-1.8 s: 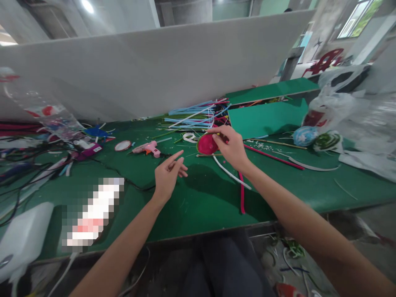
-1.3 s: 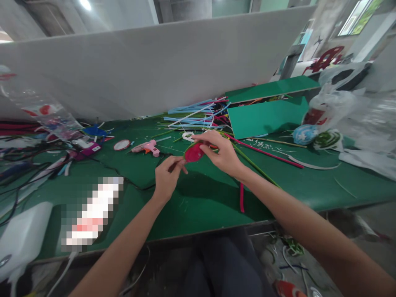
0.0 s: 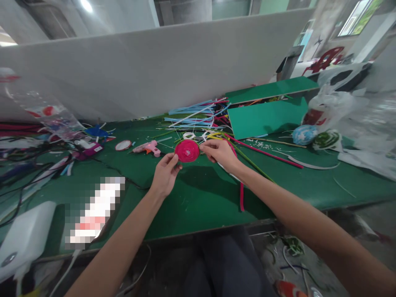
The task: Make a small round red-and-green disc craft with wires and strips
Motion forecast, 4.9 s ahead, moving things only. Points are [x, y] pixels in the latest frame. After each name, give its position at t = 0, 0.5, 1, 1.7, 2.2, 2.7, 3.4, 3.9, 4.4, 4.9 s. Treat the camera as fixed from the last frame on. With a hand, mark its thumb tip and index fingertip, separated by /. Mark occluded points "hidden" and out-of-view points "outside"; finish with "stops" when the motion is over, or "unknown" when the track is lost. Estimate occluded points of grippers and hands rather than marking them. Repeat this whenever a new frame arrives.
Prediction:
right hand: [201, 148]/[200, 152] [200, 150]/[201, 153] [201, 150]/[202, 155] [201, 151]/[200, 154] [202, 150]/[202, 154] [203, 143]/[209, 148] [230, 123]/[229, 126] [208, 142]/[205, 143] [197, 155]/[199, 156] [199, 154]/[199, 154]

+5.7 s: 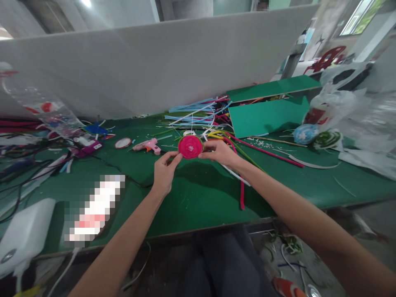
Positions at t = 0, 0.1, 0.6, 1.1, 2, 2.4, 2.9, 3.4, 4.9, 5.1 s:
red-and-green disc with wire spokes: [190, 147] [191, 147] [193, 148] [194, 146] [201, 135] [200, 144] [194, 149] stops
left hand: [182, 155]/[181, 155] [183, 156]/[184, 156] [187, 158]/[187, 157] [185, 153]/[188, 152] [183, 157]/[183, 154] [175, 153]/[185, 152] [188, 158]/[187, 155] [186, 158]/[184, 157] [189, 159]/[185, 155] [189, 159]/[187, 155]
right hand: [199, 157]/[200, 155] [200, 157]/[199, 154] [203, 158]/[200, 155] [204, 155]/[202, 153] [208, 146]/[208, 145] [209, 153]/[208, 152] [204, 159]/[202, 154] stops

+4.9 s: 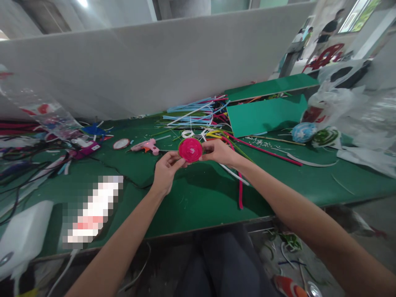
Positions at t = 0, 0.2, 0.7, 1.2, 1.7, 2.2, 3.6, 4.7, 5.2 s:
red-and-green disc with wire spokes: [190, 150] [191, 150] [188, 149] [183, 146] [186, 146] [183, 148] [193, 141] [194, 152] [192, 151]
left hand: [186, 159]/[183, 155] [187, 159]/[184, 155] [184, 157]/[182, 155] [180, 155]/[177, 153] [183, 157]/[180, 156] [176, 154]/[172, 156] [178, 154]/[179, 151] [185, 159]/[186, 162] [184, 158]/[185, 161]
right hand: [199, 160]/[198, 156] [200, 159]/[199, 156] [200, 155]/[200, 158] [220, 138]/[223, 147] [193, 151]/[195, 156] [191, 152]/[197, 161] [203, 146]/[204, 146] [204, 143]/[202, 147] [201, 143]/[202, 144]

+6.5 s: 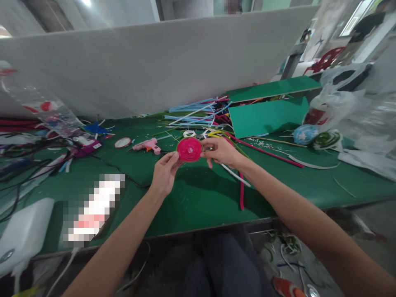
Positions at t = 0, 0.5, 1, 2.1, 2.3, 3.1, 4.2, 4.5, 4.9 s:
red-and-green disc with wire spokes: [189, 149] [178, 145] [180, 145] [192, 148] [191, 147] [187, 150] [191, 148] stops
left hand: [179, 154]/[179, 154] [171, 150]/[170, 152] [170, 151]/[170, 152] [184, 154]/[184, 154] [182, 154]/[183, 155] [178, 154]/[178, 155] [183, 151]/[182, 150] [183, 152]/[183, 152] [184, 153]/[186, 154]
right hand: [199, 157]/[193, 149] [208, 151]/[195, 143] [221, 132]/[216, 135] [201, 147]/[205, 152] [200, 147]/[204, 153] [197, 150]/[205, 156] [199, 148]/[206, 155] stops

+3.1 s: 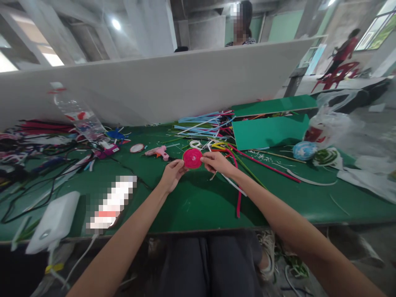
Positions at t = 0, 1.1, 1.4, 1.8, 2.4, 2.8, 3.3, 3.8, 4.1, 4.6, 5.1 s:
left hand: [185, 161]/[184, 162] [189, 159]/[188, 158] [189, 160]/[189, 159] [190, 161]/[191, 161] [191, 164]/[191, 164] [190, 162]/[193, 163] [189, 162]/[191, 162] [188, 161]/[191, 161] [189, 160]/[191, 161] [189, 160]/[191, 161] [186, 159]/[185, 161]
right hand: [201, 159]/[207, 165] [203, 158]/[209, 164] [204, 158]/[209, 164] [204, 157]/[209, 163] [202, 161]/[199, 149] [201, 162]/[200, 155] [200, 162]/[198, 153] [198, 161]/[196, 153] [198, 161]/[198, 152] [200, 159]/[199, 149] [198, 162]/[198, 144]

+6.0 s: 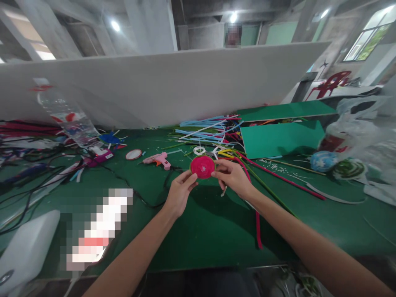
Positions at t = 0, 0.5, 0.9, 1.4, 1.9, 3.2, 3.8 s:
red-and-green disc with wire spokes: [202, 167] [190, 171] [190, 174] [206, 178] [210, 176] stops
short tan strip: [223, 192] [223, 192] [226, 185] [243, 157] [210, 178] [207, 182] [208, 187]
left hand: [197, 174]/[197, 171] [180, 166]/[193, 166] [190, 170]/[191, 169] [206, 184]/[205, 174] [199, 185]/[202, 171] [196, 181]/[205, 180] [197, 184]/[204, 186]
right hand: [211, 172]/[208, 164] [214, 179]/[200, 175] [229, 180]/[223, 182] [239, 147]/[234, 151] [215, 180]/[214, 186] [214, 183]/[212, 191] [215, 187]/[212, 192]

